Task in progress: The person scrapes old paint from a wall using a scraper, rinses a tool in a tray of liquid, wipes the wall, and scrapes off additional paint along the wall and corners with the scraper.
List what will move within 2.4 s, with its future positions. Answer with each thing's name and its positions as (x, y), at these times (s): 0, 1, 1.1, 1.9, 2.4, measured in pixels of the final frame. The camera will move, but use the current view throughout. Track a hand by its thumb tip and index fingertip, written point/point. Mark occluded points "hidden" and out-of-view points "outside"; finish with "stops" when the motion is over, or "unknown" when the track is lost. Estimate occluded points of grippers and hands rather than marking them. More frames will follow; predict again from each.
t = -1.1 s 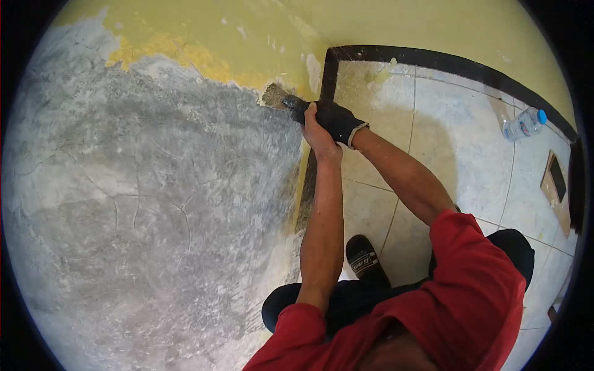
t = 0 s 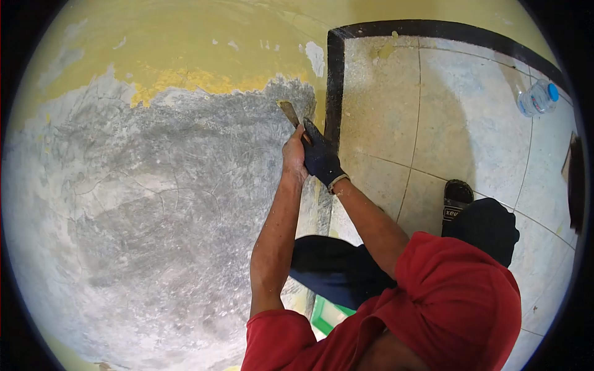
metal paint scraper with black handle: (293, 119) (284, 35) (280, 57) (286, 97) (287, 101)
left hand: (301, 126)/(312, 130) (279, 43)/(296, 50) (276, 60)/(295, 63) (279, 99)/(304, 94) (280, 100)/(307, 98)
right hand: (304, 139)/(306, 125) (304, 67)/(302, 48) (303, 84)/(298, 72) (302, 107)/(304, 107) (305, 111)/(302, 110)

